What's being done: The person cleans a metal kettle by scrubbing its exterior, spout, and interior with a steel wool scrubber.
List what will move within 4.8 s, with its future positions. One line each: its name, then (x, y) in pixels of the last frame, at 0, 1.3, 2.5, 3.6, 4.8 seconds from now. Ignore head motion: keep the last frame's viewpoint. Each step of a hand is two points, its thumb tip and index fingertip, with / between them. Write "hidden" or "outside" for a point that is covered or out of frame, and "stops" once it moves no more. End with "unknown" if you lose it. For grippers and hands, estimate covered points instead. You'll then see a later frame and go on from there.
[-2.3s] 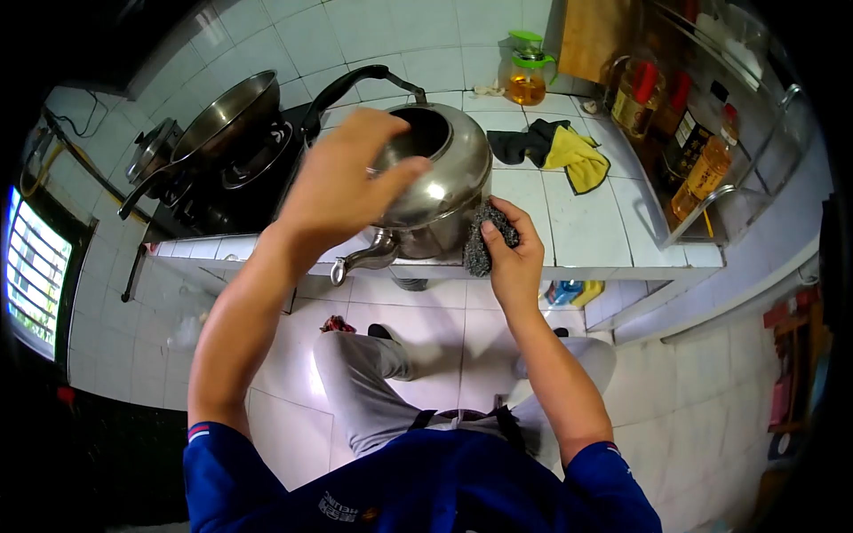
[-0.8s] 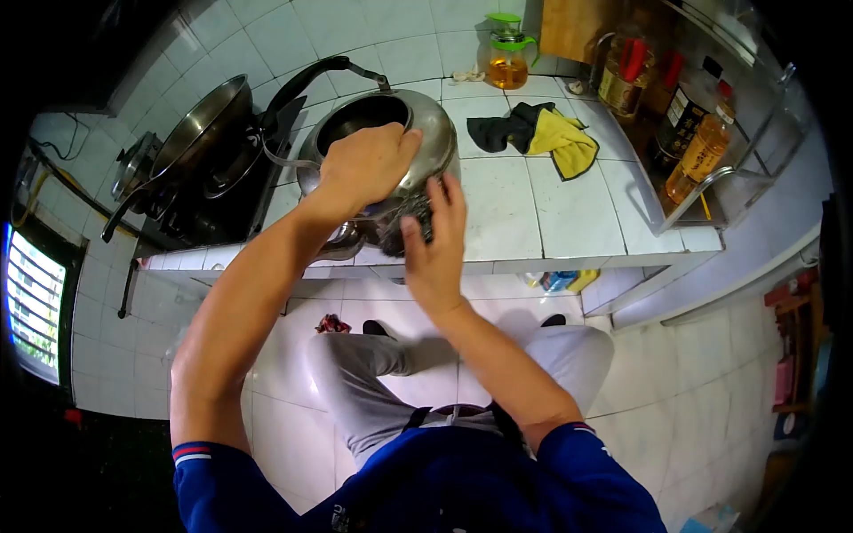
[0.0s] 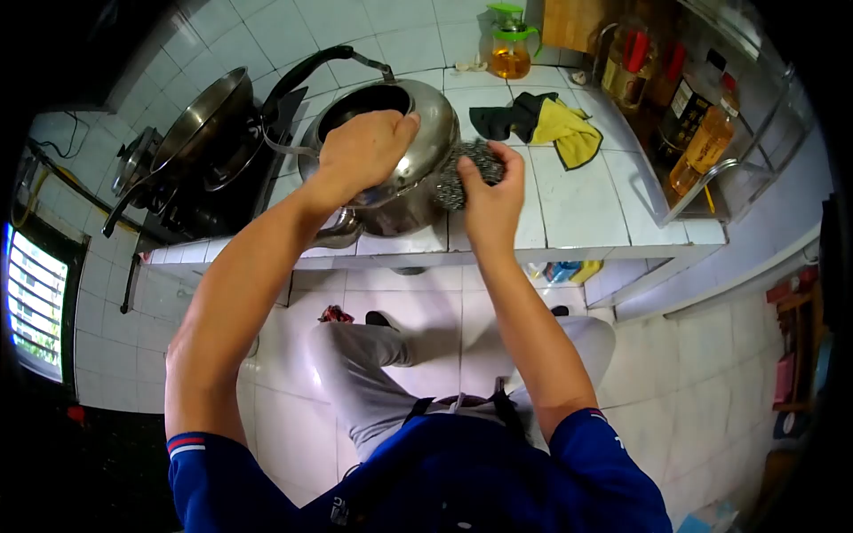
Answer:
stainless steel kettle: (384, 157) (375, 148) (367, 148) (361, 152) (364, 143)
steel wool scrubber: (467, 173) (376, 191) (389, 190) (463, 162) (405, 161)
left hand: (414, 115)/(396, 141) (358, 96)/(357, 133) (331, 88)/(344, 118) (319, 86)/(339, 106) (319, 83)/(339, 107)
right hand: (463, 160)/(487, 144) (381, 168)/(385, 132) (379, 204)/(387, 169) (458, 149)/(472, 135) (382, 178)/(386, 146)

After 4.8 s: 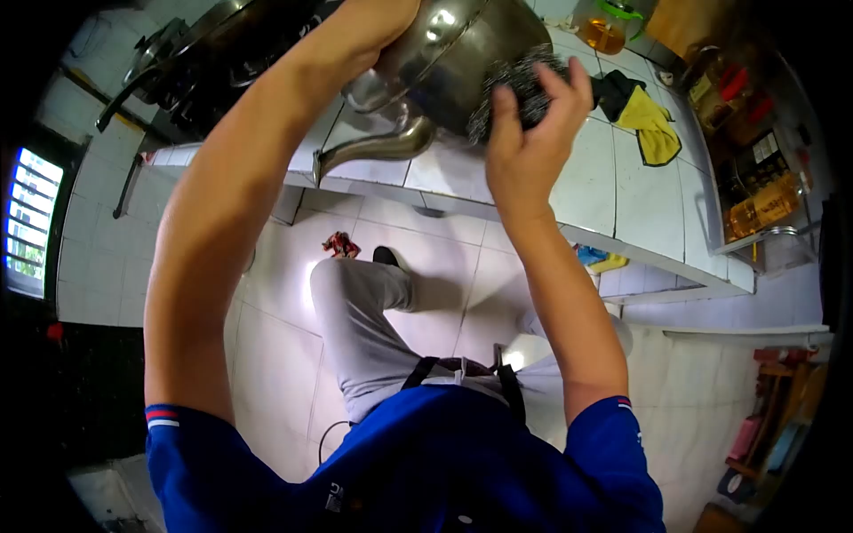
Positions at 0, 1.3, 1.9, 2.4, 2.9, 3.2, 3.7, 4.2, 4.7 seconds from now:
stainless steel kettle: (460, 60) (505, 80) (506, 95) (489, 93) (485, 91) (480, 89) (478, 92) (483, 87) (488, 80)
steel wool scrubber: (517, 96) (523, 150) (505, 151) (494, 141) (489, 153) (489, 151) (488, 152) (489, 124) (493, 150)
left hand: outside/(438, 11) (534, 25)/(501, 30) (551, 84)/(515, 59) (525, 89)/(475, 58) (524, 81)/(480, 53) (524, 78)/(481, 48) (523, 70)/(482, 39) (521, 71)/(488, 41) (516, 61)/(468, 39)
right hand: (478, 106)/(504, 71) (509, 148)/(536, 129) (494, 161)/(496, 138) (496, 150)/(484, 129) (496, 156)/(483, 140) (502, 153)/(486, 136) (497, 156)/(482, 140) (500, 136)/(483, 124) (500, 153)/(489, 140)

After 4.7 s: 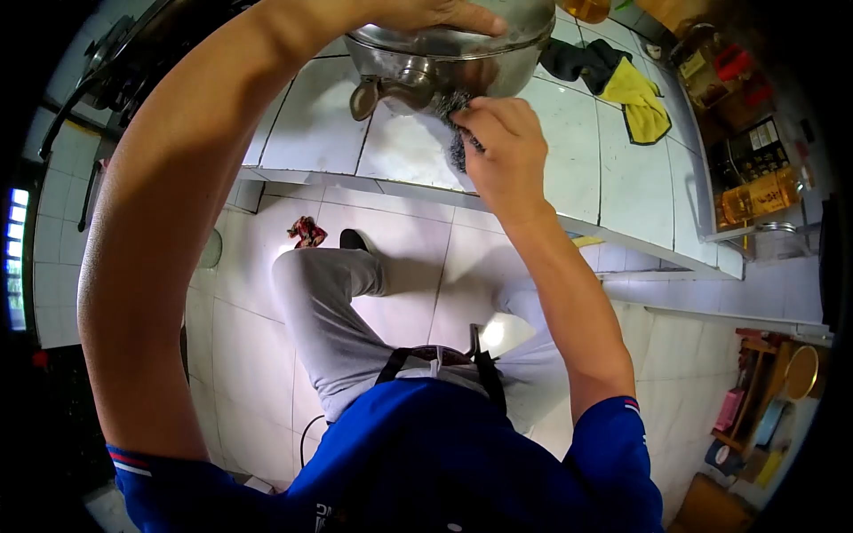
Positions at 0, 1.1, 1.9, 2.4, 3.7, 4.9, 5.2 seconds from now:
stainless steel kettle: (450, 47) (441, 38) (421, 56) (436, 58) (437, 60) (458, 36) (461, 38)
steel wool scrubber: (458, 128) (456, 122) (445, 113) (467, 117) (492, 99) (440, 94) (477, 109)
left hand: (486, 23)/(427, 1) (485, 17)/(439, 18) (486, 5)/(447, 21) (491, 8)/(449, 13) (485, 4)/(455, 10) outside/(447, 6) (496, 5)/(451, 8)
right hand: (468, 131)/(453, 117) (458, 109)/(479, 80) (455, 116)/(449, 81) (478, 110)/(474, 74) (496, 97)/(503, 66) (453, 90)/(457, 69) (481, 95)/(498, 71)

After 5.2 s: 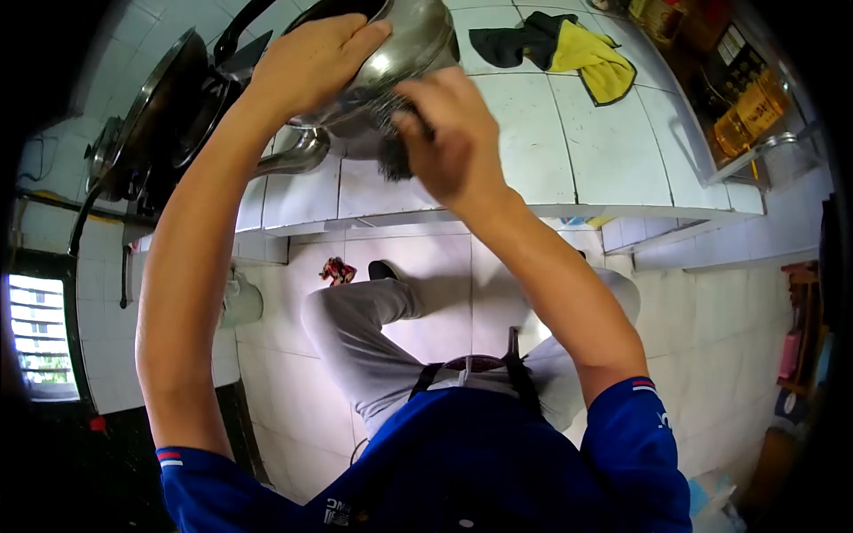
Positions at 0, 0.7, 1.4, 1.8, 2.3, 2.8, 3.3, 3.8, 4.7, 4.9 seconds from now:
stainless steel kettle: (373, 73) (384, 98) (374, 95) (374, 91) (368, 93) (358, 85) (360, 91) (358, 90) (361, 101) (345, 99)
steel wool scrubber: (396, 136) (417, 181) (464, 111) (409, 171) (449, 64) (394, 155) (451, 85) (444, 95) (509, 133) (524, 177)
left hand: (384, 33)/(359, 48) (425, 47)/(381, 88) (411, 37)/(377, 76) (409, 33)/(370, 71) (403, 33)/(368, 71) (402, 28)/(368, 60) (397, 42)/(369, 70) (393, 33)/(370, 68) (384, 35)/(377, 72) outside/(328, 21)
right hand: (397, 122)/(401, 95) (400, 191)/(438, 153) (461, 113)/(479, 95) (428, 154)/(449, 111) (464, 47)/(461, 43) (405, 140)/(438, 94) (454, 79)/(469, 63) (450, 78)/(465, 64) (530, 118)/(521, 105) (550, 171)/(542, 151)

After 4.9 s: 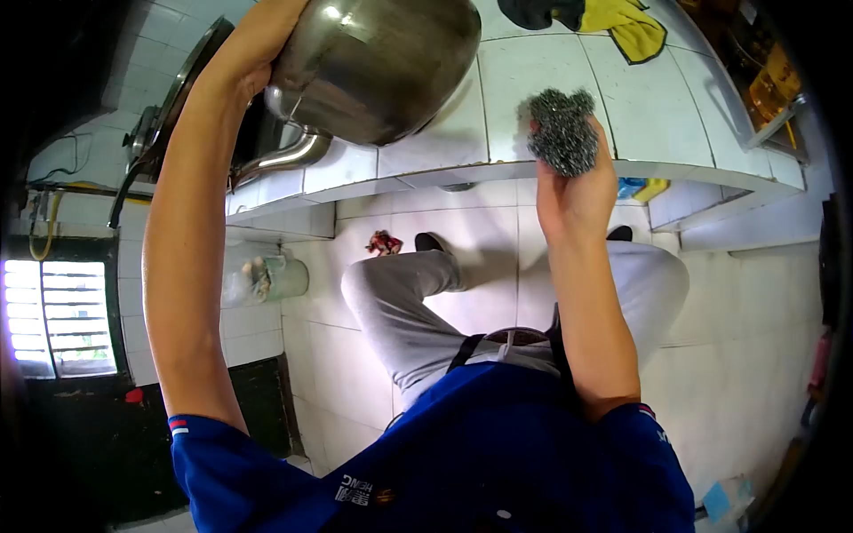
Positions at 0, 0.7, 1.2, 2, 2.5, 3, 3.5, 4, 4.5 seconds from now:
stainless steel kettle: (376, 60) (374, 56) (420, 62) (403, 63) (398, 56) (394, 41) (346, 57) (348, 76) (354, 76)
steel wool scrubber: (560, 131) (408, 79) (503, 114) (480, 98) (447, 113) (459, 112) (388, 137) (340, 134) (373, 115)
left hand: outside outside (466, 10)/(429, 46) (459, 0)/(419, 24) (449, 8)/(418, 32) (423, 22)/(386, 24) (381, 150)/(364, 118) (328, 141)/(300, 127) (354, 97)/(340, 90)
right hand: (586, 123)/(576, 104) (360, 81)/(403, 11) (496, 98)/(547, 80) (498, 55)/(529, 29) (452, 101)/(488, 56) (450, 93)/(503, 75) (420, 69)/(454, 15) (383, 106)/(393, 31) (363, 86)/(413, 34)

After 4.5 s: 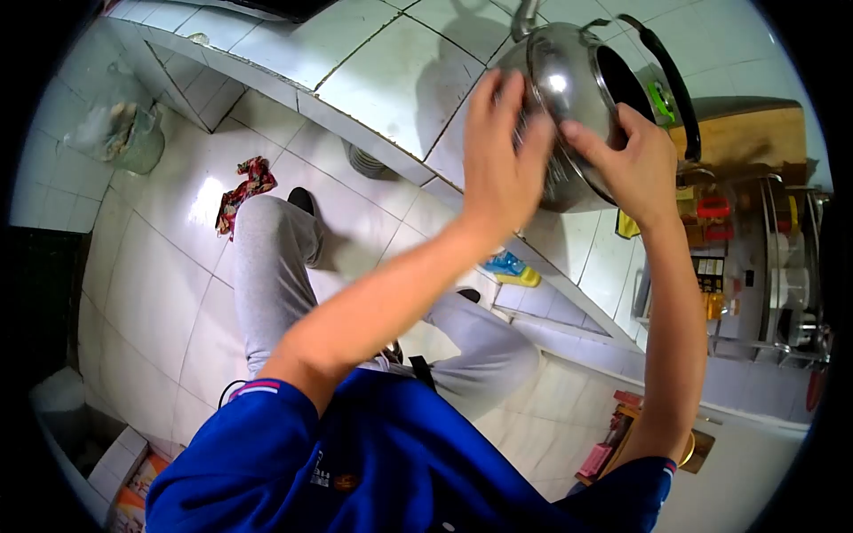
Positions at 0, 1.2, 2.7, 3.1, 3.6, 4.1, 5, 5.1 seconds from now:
stainless steel kettle: (566, 117) (575, 121) (574, 124) (577, 126) (580, 133) (583, 140) (601, 147) (606, 148)
steel wool scrubber: (526, 144) (525, 99) (519, 96) (537, 121) (529, 131) (526, 147) (556, 183) (560, 173)
left hand: (544, 124)/(513, 83) (514, 52)/(517, 66) (526, 51)/(523, 54) (540, 47)/(540, 46) (543, 52)/(543, 60) (528, 80)/(526, 89) (556, 127)/(547, 98) (559, 114)/(549, 88)
right hand: (561, 130)/(611, 146) (571, 113)/(611, 147) (579, 141)/(616, 167) (580, 141)/(609, 158) (584, 141)/(610, 158) (583, 133)/(613, 162) (586, 105)/(623, 144) (587, 123)/(610, 132)

